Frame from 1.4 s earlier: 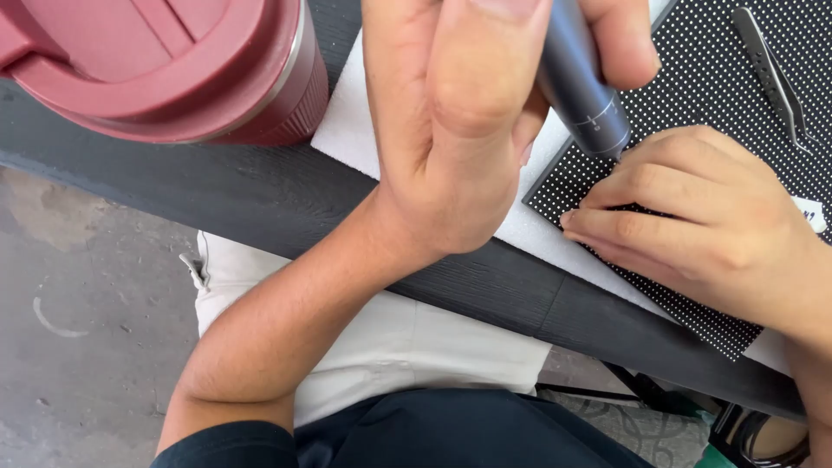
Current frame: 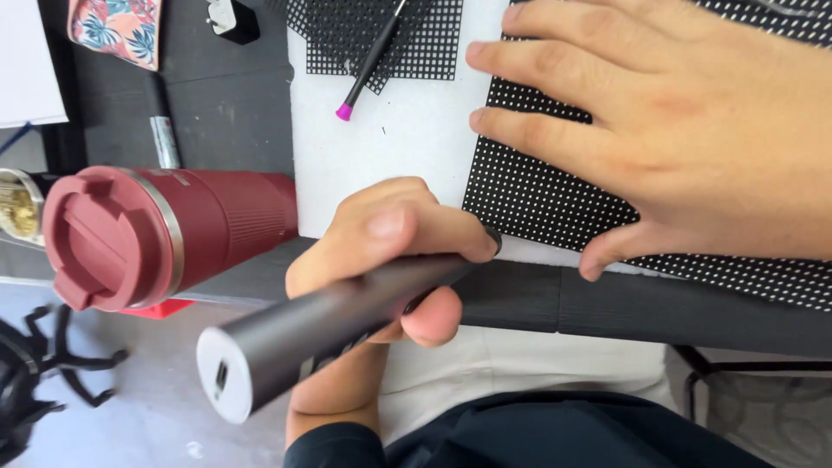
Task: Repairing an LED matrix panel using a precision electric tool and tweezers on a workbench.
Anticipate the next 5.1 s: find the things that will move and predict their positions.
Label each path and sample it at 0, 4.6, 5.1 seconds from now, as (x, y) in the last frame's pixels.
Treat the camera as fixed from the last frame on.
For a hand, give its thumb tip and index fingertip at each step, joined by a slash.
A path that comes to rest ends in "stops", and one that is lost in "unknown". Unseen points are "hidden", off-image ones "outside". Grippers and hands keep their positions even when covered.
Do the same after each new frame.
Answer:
gray electric precision screwdriver: (348, 315) (605, 270) (586, 267)
left hand: (436, 320)/(400, 211) (610, 267)/(620, 201) (605, 254)/(606, 203)

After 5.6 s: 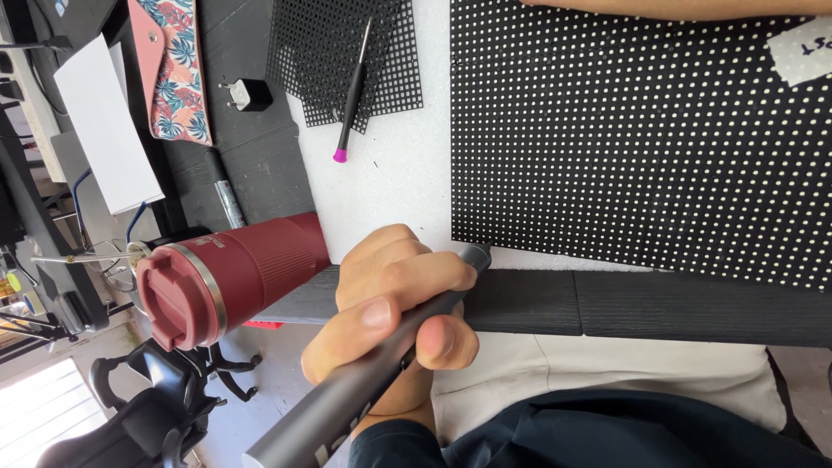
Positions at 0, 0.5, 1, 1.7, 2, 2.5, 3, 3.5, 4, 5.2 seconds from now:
gray electric precision screwdriver: (368, 371) (246, 329) (250, 216) (164, 332) (214, 338) (167, 356) (173, 363) (167, 371) (158, 382) (181, 373)
left hand: (432, 332)/(380, 304) (252, 352)/(222, 281) (182, 256)/(218, 208) (109, 392)/(139, 316) (163, 413)/(124, 375) (149, 398)/(159, 332) (134, 441)/(114, 375) (127, 452)/(123, 370) (128, 455)/(115, 378) (133, 456)/(116, 392)
right hand: (410, 295)/(509, 216) (218, 273)/(203, 252) (416, 183)/(380, 80) (278, 324)/(220, 256) (331, 320)/(303, 226) (216, 366)/(194, 291) (283, 349)/(230, 278) (286, 369)/(189, 290) (252, 377)/(201, 312) (304, 365)/(263, 288)

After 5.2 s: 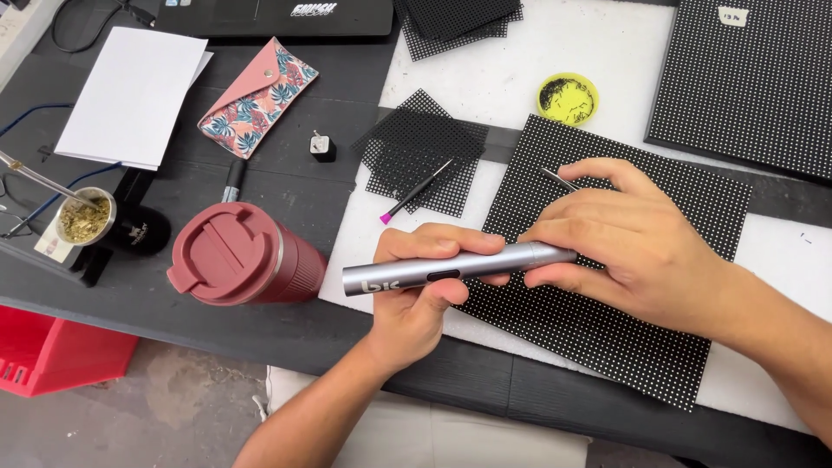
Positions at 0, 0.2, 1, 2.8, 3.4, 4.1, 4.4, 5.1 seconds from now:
gray electric precision screwdriver: (460, 266) (462, 266) (460, 262) (491, 224) (478, 206) (447, 225) (448, 234) (491, 216)
left hand: (450, 290)/(446, 256) (451, 288)/(447, 255) (452, 279)/(446, 250) (509, 222)/(506, 195) (490, 199)/(468, 181) (489, 211)/(472, 191) (496, 222)/(478, 195) (509, 235)/(488, 188)
right hand: (527, 286)/(525, 244) (526, 287)/(525, 245) (523, 283)/(519, 238) (555, 197)/(539, 178) (524, 269)/(517, 249) (518, 266)/(522, 257) (519, 265)/(521, 257) (519, 275)/(518, 251)

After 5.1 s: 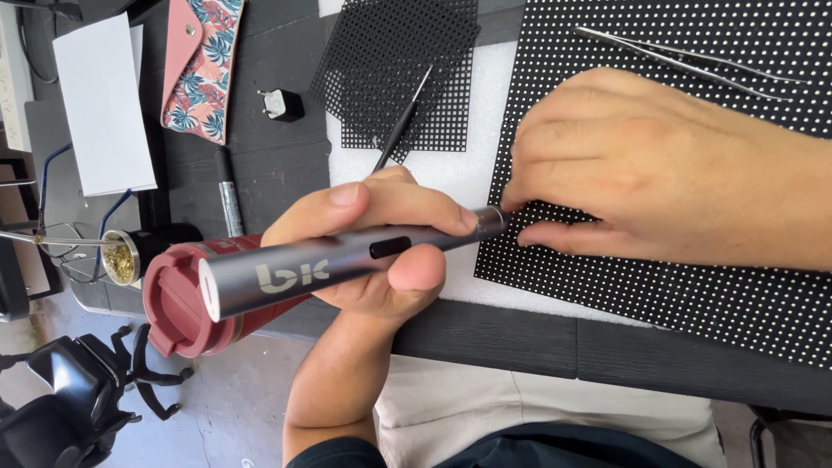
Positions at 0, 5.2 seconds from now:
gray electric precision screwdriver: (361, 255) (447, 263)
left hand: (413, 272)/(342, 200) (511, 212)/(489, 213)

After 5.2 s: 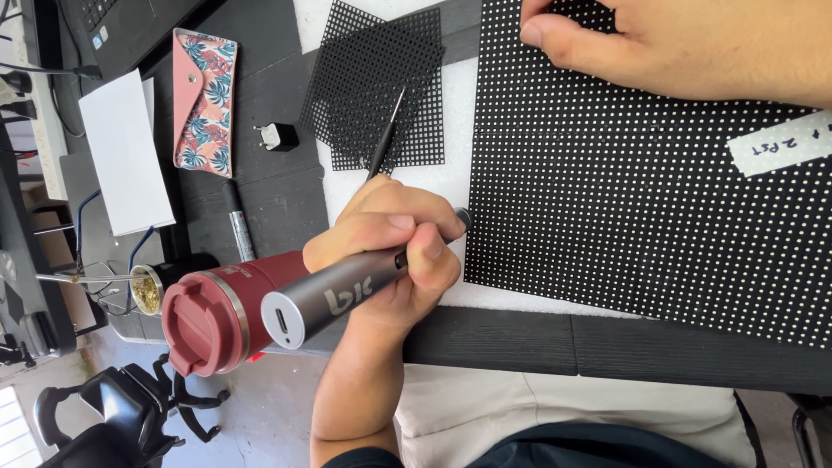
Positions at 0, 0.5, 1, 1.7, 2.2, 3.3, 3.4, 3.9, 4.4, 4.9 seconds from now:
gray electric precision screwdriver: (370, 273) (280, 156) (280, 182) (296, 185) (303, 186) (322, 206) (323, 206) (340, 199) (354, 177) (357, 176)
left hand: (427, 222)/(405, 225) (264, 153)/(294, 119) (278, 173)/(281, 129) (307, 178)/(308, 142) (319, 179)/(315, 143) (351, 191)/(332, 152) (355, 194)/(335, 151) (389, 190)/(361, 137) (405, 187)/(404, 135) (410, 188)/(413, 145)

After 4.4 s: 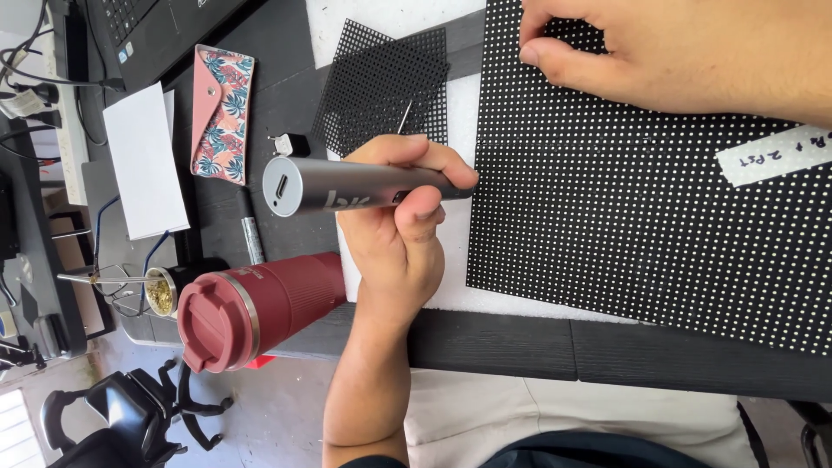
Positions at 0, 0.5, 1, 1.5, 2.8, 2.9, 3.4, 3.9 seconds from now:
gray electric precision screwdriver: (374, 186) (378, 185) (289, 204) (383, 199) (329, 121) (337, 124) (337, 137) (331, 148)
left hand: (422, 195)/(420, 148) (427, 197)/(428, 157) (297, 217)/(320, 169) (405, 210)/(409, 171) (289, 138)/(330, 104) (294, 143)/(344, 106) (293, 163)/(330, 118) (281, 178)/(320, 128)
right hand: (528, 59)/(535, 51) (528, 58)/(536, 53) (530, 54)/(535, 51) (529, 57)/(535, 52) (460, 120)/(452, 77) (455, 127)/(442, 77) (438, 138)/(422, 93) (430, 144)/(423, 95)

